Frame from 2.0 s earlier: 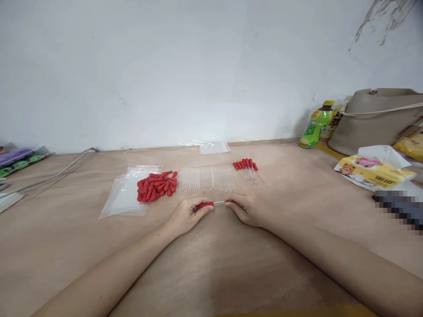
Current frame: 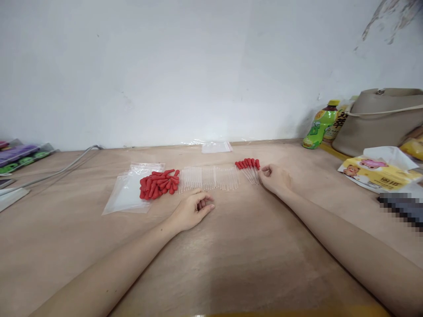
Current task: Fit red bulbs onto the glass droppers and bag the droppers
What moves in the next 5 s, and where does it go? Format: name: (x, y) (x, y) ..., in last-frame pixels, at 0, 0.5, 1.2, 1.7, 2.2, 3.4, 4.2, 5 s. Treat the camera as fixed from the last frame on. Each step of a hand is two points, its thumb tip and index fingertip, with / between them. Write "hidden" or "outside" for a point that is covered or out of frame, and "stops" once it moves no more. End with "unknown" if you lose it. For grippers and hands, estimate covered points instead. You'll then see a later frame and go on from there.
glass dropper tube: hidden hidden (235, 181) (233, 187) (227, 193) (224, 203) (225, 201) (222, 206)
left hand: (213, 205)/(215, 203) (213, 205)/(214, 203) (183, 179)/(181, 179) (181, 179)/(181, 176) (216, 204)/(218, 203) (216, 206)/(220, 210) (216, 206)/(218, 202) (217, 210)/(219, 207)
right hand: (261, 172)/(262, 172) (244, 173)/(246, 177) (238, 182)/(238, 184) (242, 191)/(236, 189) (237, 196)/(231, 194) (233, 202)/(224, 202) (233, 201)/(231, 202) (226, 204)/(230, 214)

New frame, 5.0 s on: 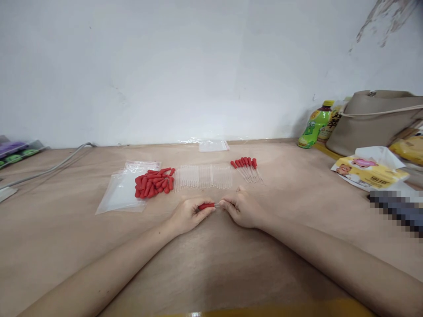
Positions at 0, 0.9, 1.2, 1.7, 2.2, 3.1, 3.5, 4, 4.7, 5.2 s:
red rubber bulb: (208, 206) (252, 150) (251, 157) (259, 164) (253, 163) (242, 161) hidden hidden hidden hidden
glass dropper tube: (218, 204) (259, 157) (256, 163) hidden hidden hidden hidden hidden hidden hidden
glass dropper tube: hidden hidden hidden hidden hidden hidden hidden hidden (230, 185) (222, 195)
left hand: (213, 209)/(215, 205) (209, 202)/(210, 189) (209, 203)/(211, 192) (209, 203)/(212, 195) (210, 202)/(211, 199) (210, 203)/(211, 202) (210, 203)/(211, 202) (178, 178)/(173, 177) (170, 177)/(165, 179) (210, 199)/(213, 194)
right hand: (222, 202)/(226, 212) (258, 158)/(258, 164) (256, 163)/(258, 169) (254, 165)/(256, 169) unknown

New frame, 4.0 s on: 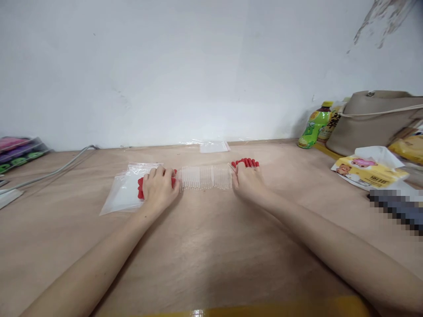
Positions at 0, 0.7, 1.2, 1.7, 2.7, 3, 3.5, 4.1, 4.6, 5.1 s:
red rubber bulb: hidden hidden (209, 195) (213, 201) (211, 200) (208, 199) (208, 205) (208, 204) stops
glass dropper tube: hidden (231, 186) (224, 195) (222, 200) (220, 201) (222, 198) (221, 204) stops
left hand: (180, 179)/(175, 178) (172, 178)/(167, 181) (211, 200)/(214, 195) (212, 202)/(217, 202) (213, 203)/(217, 203) (213, 202)/(216, 199) (215, 208)/(216, 205) (215, 207)/(218, 202) (212, 207)/(215, 203) (211, 203)/(215, 197)
right hand: (235, 173)/(237, 174) (237, 190)/(236, 190) (231, 198)/(227, 197) (228, 201)/(222, 200) (228, 200)/(224, 202) (229, 200)/(225, 198) (227, 203)/(230, 209) (221, 202)/(223, 211) (227, 200)/(230, 208) (227, 203)/(230, 210)

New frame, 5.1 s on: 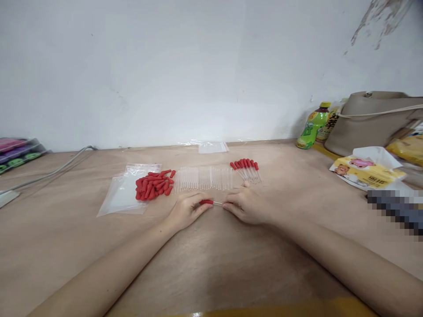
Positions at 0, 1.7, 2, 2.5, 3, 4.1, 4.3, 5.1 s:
glass dropper tube: hidden hidden (234, 181) (237, 184) (234, 184) (223, 199) stops
left hand: (210, 204)/(213, 198) (207, 201)/(209, 201) (176, 188)/(175, 188) (165, 191)/(167, 189) (201, 201)/(202, 201) (215, 200)/(219, 199) (216, 202)/(219, 202) (216, 206)/(217, 204)
right hand: (225, 204)/(228, 211) (234, 175)/(235, 177) (234, 179)/(238, 180) (240, 186)/(243, 188) (239, 188)/(242, 189) (231, 201)/(228, 201) (232, 200)/(229, 201) (229, 200)/(230, 204)

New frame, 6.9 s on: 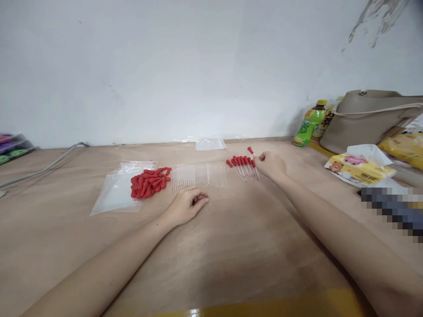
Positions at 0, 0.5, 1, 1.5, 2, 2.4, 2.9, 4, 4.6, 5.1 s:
red rubber bulb: (251, 151) (254, 162) stops
glass dropper tube: (256, 158) (258, 166) (260, 175) stops
glass dropper tube: hidden hidden hidden hidden (228, 181) (229, 179) (222, 184) (216, 197) (217, 195) (216, 200)
left hand: (207, 200)/(209, 199) (208, 200)/(209, 199) (207, 200)/(210, 200) (173, 176)/(168, 175) (169, 171)/(165, 174) (205, 206)/(207, 206) (211, 202)/(213, 203) (210, 201)/(212, 201) (209, 200)/(212, 197) (210, 204)/(213, 201)
right hand: (256, 159)/(257, 165) (252, 167)/(255, 170) (228, 172)/(232, 177) (230, 175)/(233, 177) (233, 182)/(235, 184) (235, 184)/(231, 182) (231, 188)/(226, 187) (225, 196)/(219, 197) (227, 195)/(224, 197) (222, 200)/(222, 205)

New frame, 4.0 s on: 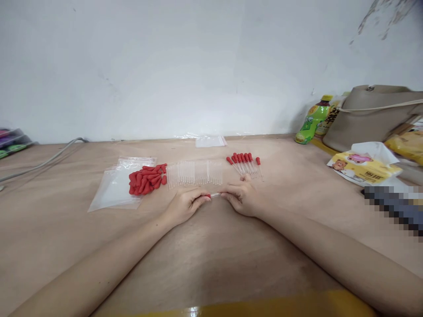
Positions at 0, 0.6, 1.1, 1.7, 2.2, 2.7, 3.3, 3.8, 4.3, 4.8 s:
red rubber bulb: (208, 195) (203, 194) (203, 199) (205, 198) (231, 161) (232, 159) hidden hidden hidden hidden
glass dropper tube: (215, 195) (216, 192) (215, 197) (215, 197) (239, 164) hidden hidden hidden hidden hidden
left hand: (209, 198)/(212, 199) (208, 197)/(211, 195) (209, 202)/(212, 199) (211, 201)/(213, 198) (206, 197)/(205, 197) (207, 196)/(206, 198) (200, 186)/(197, 177) (201, 186)/(196, 171) (199, 182)/(194, 170) (168, 173)/(162, 175)
right hand: (224, 193)/(218, 195) (226, 193)/(223, 195) (221, 197)/(221, 202) (218, 197)/(221, 206) (239, 164)/(243, 173) (236, 164)/(239, 167) (221, 169)/(226, 174) (225, 170)/(228, 175) (230, 169)/(232, 175) (228, 165)/(231, 171)

